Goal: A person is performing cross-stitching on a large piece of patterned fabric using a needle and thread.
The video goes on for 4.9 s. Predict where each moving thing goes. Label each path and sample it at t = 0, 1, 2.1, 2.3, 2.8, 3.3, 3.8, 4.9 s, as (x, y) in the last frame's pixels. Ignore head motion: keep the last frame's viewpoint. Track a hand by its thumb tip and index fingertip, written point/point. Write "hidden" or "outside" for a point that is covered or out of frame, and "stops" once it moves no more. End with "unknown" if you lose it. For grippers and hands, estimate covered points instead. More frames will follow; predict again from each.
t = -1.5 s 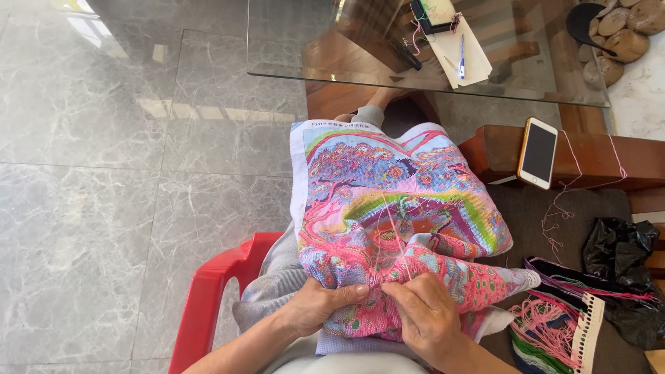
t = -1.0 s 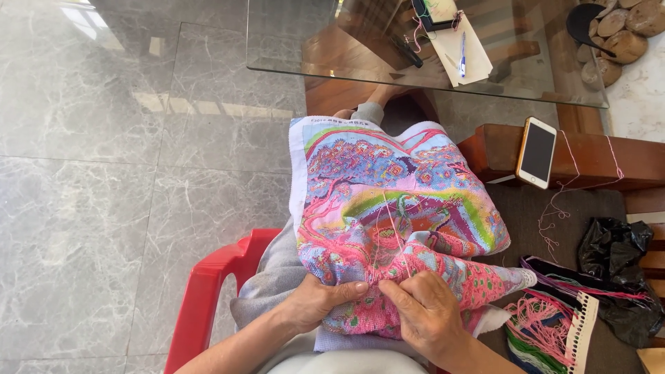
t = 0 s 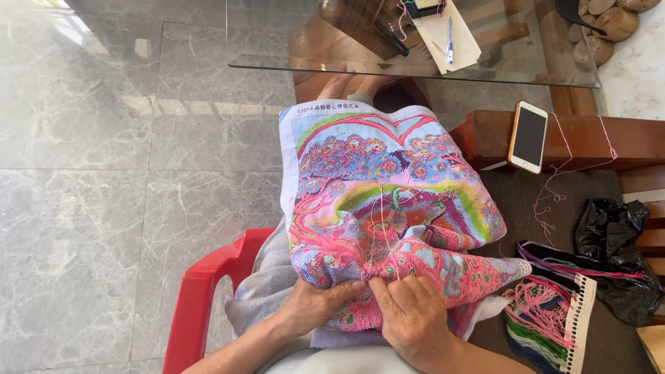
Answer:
left hand: (363, 282)/(364, 259) (365, 285)/(374, 273) (365, 283)/(372, 273) (364, 283)/(371, 276) (367, 283)/(370, 271) (370, 282)/(373, 272) (370, 282)/(374, 264) (371, 284)/(376, 281)

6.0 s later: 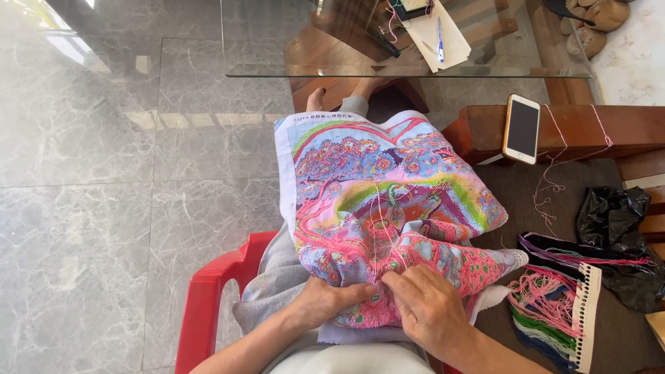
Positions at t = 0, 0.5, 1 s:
colorful patterned cross-stitch fabric: (388, 221) (381, 217) (381, 198)
needle with pink thread: (380, 275) (378, 259) (406, 187)
left hand: (377, 285)/(380, 259) (370, 277)/(361, 283) (396, 187)/(381, 184)
right hand: (392, 285)/(386, 278) (380, 278)/(377, 266) (355, 357)/(341, 352)

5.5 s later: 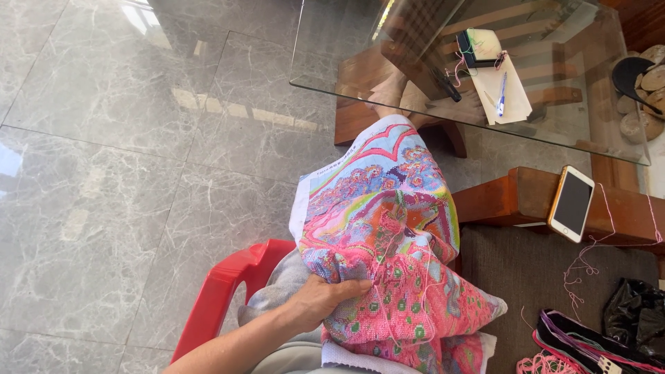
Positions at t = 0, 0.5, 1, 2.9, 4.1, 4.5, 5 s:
colorful patterned cross-stitch fabric: (387, 247) (379, 251) (381, 252) (391, 261) (387, 257) stops
needle with pink thread: (378, 284) (375, 290) (371, 291) outside (373, 310) stops
left hand: (369, 284)/(372, 272) (366, 291)/(368, 272) (363, 291)/(359, 254) (367, 312)/(370, 293) (365, 318)/(371, 297) (368, 310)/(368, 298) (366, 310)/(372, 305)

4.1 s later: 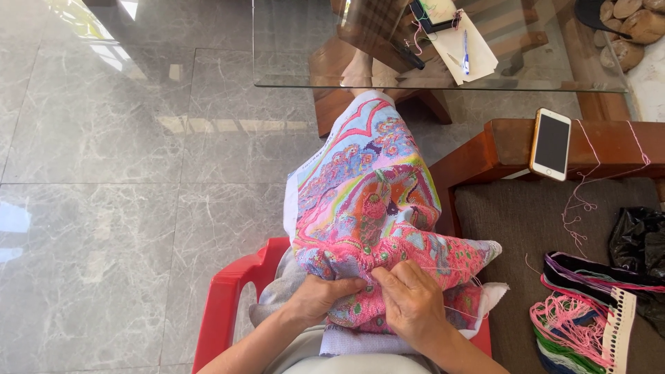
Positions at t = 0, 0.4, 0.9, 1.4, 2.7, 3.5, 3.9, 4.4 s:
needle with pink thread: (372, 273) (373, 272) (373, 275) (371, 276) (499, 124) (365, 196) (380, 245) (364, 259)
left hand: (367, 283)/(371, 264) (369, 275)/(368, 265) (368, 277)/(374, 272) (368, 278)/(375, 274) (352, 276)/(356, 252) (363, 277)/(364, 263) (355, 263)/(361, 250) (358, 265)/(364, 254)
right hand: (382, 275)/(374, 270) (383, 276)/(377, 271) (379, 283)/(376, 274) (378, 281)/(379, 274) outside (366, 202)/(371, 207) (392, 246)/(384, 245) (379, 267)/(368, 255)

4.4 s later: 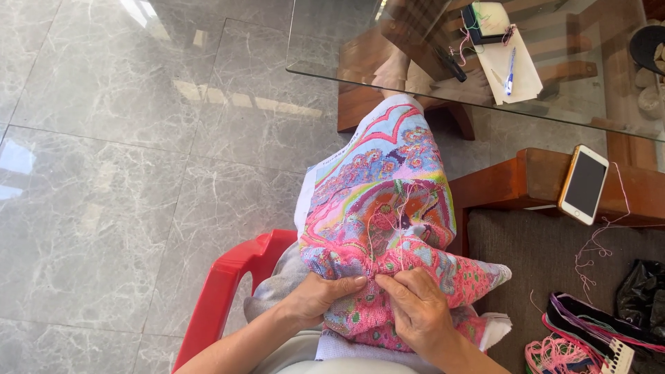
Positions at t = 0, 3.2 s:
needle with pink thread: (375, 276) (419, 316)
left hand: (367, 281)/(374, 269) (375, 303)/(379, 283)
right hand: (389, 287)/(381, 274) (456, 341)/(453, 335)

